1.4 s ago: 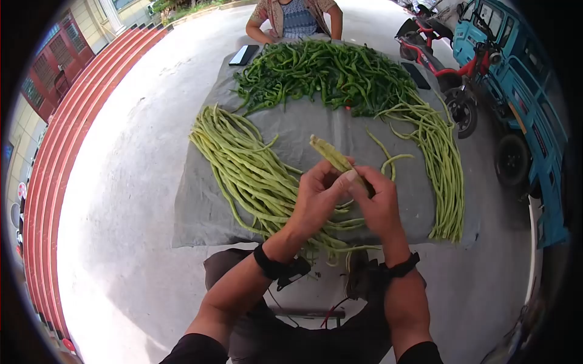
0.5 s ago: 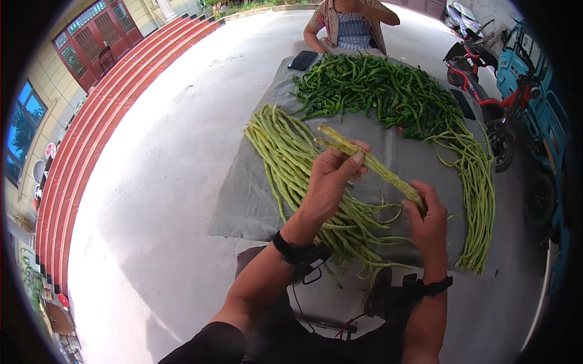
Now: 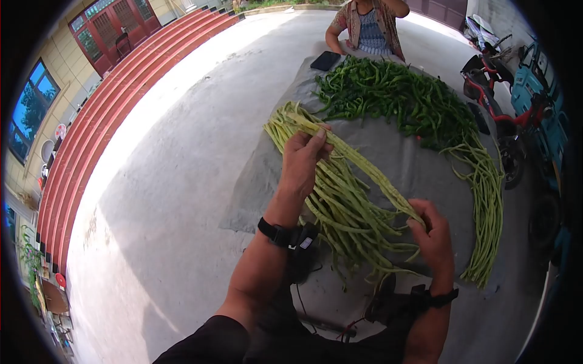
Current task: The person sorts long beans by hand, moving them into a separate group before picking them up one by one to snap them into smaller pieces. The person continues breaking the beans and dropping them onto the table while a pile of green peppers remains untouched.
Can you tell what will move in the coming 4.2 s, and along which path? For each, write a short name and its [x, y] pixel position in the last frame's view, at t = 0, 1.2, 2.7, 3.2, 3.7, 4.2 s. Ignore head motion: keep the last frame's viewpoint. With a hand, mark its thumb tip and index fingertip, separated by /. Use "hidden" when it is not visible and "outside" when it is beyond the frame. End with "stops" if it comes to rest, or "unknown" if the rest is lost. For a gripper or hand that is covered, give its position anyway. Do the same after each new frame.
small bunch of pale yellowish long beans: [371, 171] [329, 165] [333, 183] stops
left hand: [322, 130]/[328, 129] [295, 114]/[285, 107] [314, 127]/[305, 112] [278, 127]/[266, 119] [292, 140]/[282, 153] [288, 145]/[280, 151]
right hand: [411, 221]/[411, 204] [364, 212]/[363, 198] [397, 237]/[402, 221] [402, 236]/[406, 222] stops

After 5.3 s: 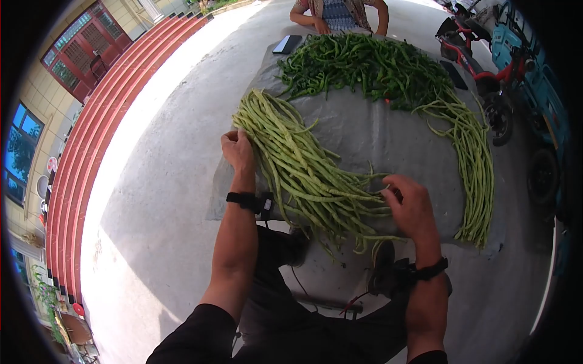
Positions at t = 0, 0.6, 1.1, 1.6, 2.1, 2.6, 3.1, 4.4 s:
light green long bean: hidden hidden hidden hidden [475, 174] [468, 169] [445, 142] [363, 152]
left hand: [242, 128]/[238, 133] [245, 131]/[238, 133] [240, 132]/[235, 133] [238, 131]/[234, 133] [231, 126]/[227, 126] [279, 119]/[277, 115] [363, 159]/[366, 148] [305, 125]/[314, 119]
right hand: [386, 193]/[389, 182] [389, 193]/[391, 182] [392, 192]/[396, 184] [464, 191]/[471, 185] [473, 201]/[476, 197] [468, 173]/[471, 172] [441, 157]/[439, 158] [388, 177]/[390, 168]

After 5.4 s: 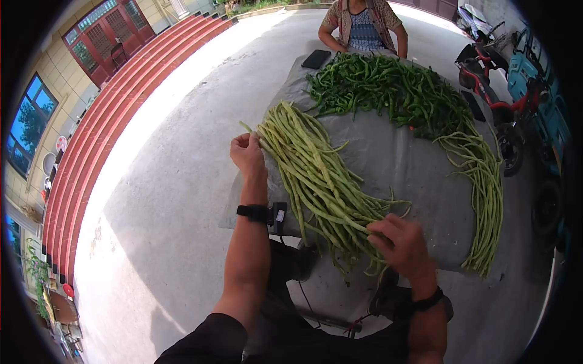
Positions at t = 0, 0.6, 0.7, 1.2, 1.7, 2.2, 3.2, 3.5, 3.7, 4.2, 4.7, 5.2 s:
slender green long bean: hidden hidden hidden hidden hidden hidden [478, 220] [481, 209] [481, 201] [466, 189] [422, 190] [407, 196]
left hand: [254, 131]/[250, 135] [256, 133]/[253, 137] [257, 132]/[254, 136] [262, 138]/[258, 139] [262, 139]/[258, 140] [279, 124]/[274, 125] [297, 129]/[293, 128] [297, 131]/[294, 129] [301, 131]/[298, 129] [359, 155]/[357, 152] [404, 224]/[423, 222] [404, 204]/[412, 192]
right hand: [372, 238]/[374, 229] [359, 237]/[359, 229] [358, 236]/[358, 228] [358, 238]/[361, 232] [366, 236]/[373, 226] [405, 217]/[412, 207] [473, 234]/[481, 231] [477, 222]/[483, 221] [479, 210]/[484, 210] [468, 194]/[466, 194] [426, 195]/[425, 193] [408, 204]/[410, 193]

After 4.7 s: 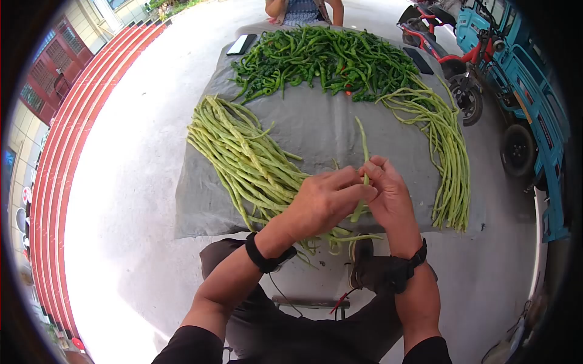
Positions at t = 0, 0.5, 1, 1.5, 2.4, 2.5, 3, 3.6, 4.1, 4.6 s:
slender green long bean: [366, 157] [345, 167] [346, 154] [326, 169] [275, 147] [256, 148] [246, 169] hidden hidden hidden
left hand: [351, 198]/[371, 193] [339, 179]/[344, 164] [291, 149]/[287, 134] [314, 156]/[312, 133] [254, 132]/[251, 113] [231, 127]/[229, 112] [209, 133]/[208, 130] [229, 126]/[224, 111] [307, 160]/[289, 111] [310, 162]/[293, 112]
right hand: [371, 162]/[370, 158] [351, 175]/[351, 163] [363, 166]/[363, 157] [342, 185]/[336, 182] [328, 200]/[333, 191] [325, 202]/[329, 192] [330, 197]/[335, 192] [369, 170]/[393, 129] [374, 167]/[410, 123] [375, 168]/[410, 122]

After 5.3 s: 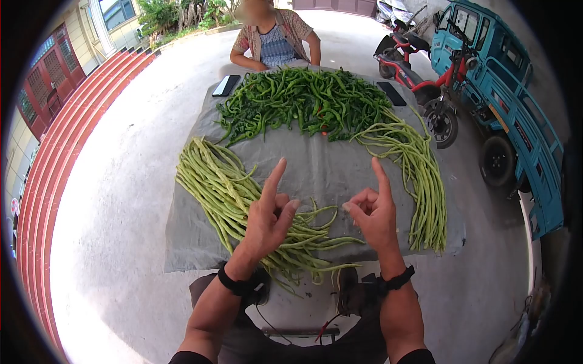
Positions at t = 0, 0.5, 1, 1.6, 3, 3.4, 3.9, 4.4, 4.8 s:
left hand: [290, 204]/[278, 161] [291, 204]/[279, 162] [303, 211]/[306, 182] [305, 214]/[315, 201] [287, 210]/[270, 153] [288, 209]/[271, 153] [289, 211]/[272, 153] [289, 211]/[270, 153] [294, 205]/[289, 158]
right hand: [348, 206]/[376, 161] [346, 205]/[374, 161] [340, 208]/[346, 189] [336, 212]/[343, 200] [387, 202]/[399, 149] [386, 200]/[398, 149] [385, 202]/[398, 149] [387, 203]/[400, 150] [358, 197]/[366, 183]

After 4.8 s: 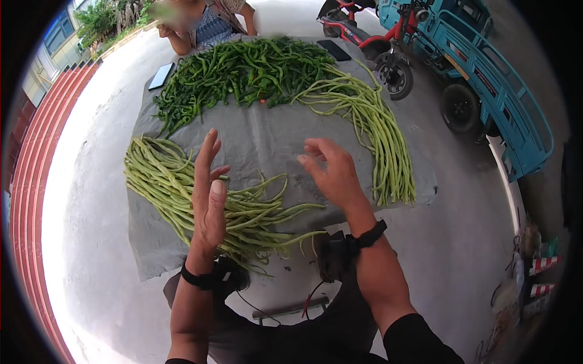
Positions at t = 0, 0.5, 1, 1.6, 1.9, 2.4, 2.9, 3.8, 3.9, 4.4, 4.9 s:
thick curved pale green long bean: hidden hidden [396, 142] [398, 136] [362, 133] [313, 143] [282, 166] [238, 187] [218, 183] [180, 206] [176, 217]
left hand: [218, 184]/[212, 133] [220, 176]/[219, 139] [229, 175]/[229, 150] [232, 176]/[231, 166] [246, 182]/[248, 174] [241, 175]/[232, 166] [241, 175]/[253, 167] [173, 165]/[194, 164] [142, 166]/[159, 160] [116, 184]/[123, 175] [119, 174]/[124, 169]
right hand: [303, 160]/[310, 143] [405, 150]/[418, 141] [394, 153]/[400, 150] [399, 142]/[401, 145] [363, 134]/[359, 141] [303, 154]/[293, 153] [269, 173]/[261, 168] [265, 201]/[266, 185] [271, 190]/[272, 178] [252, 203]/[250, 195] [228, 218]/[228, 212]

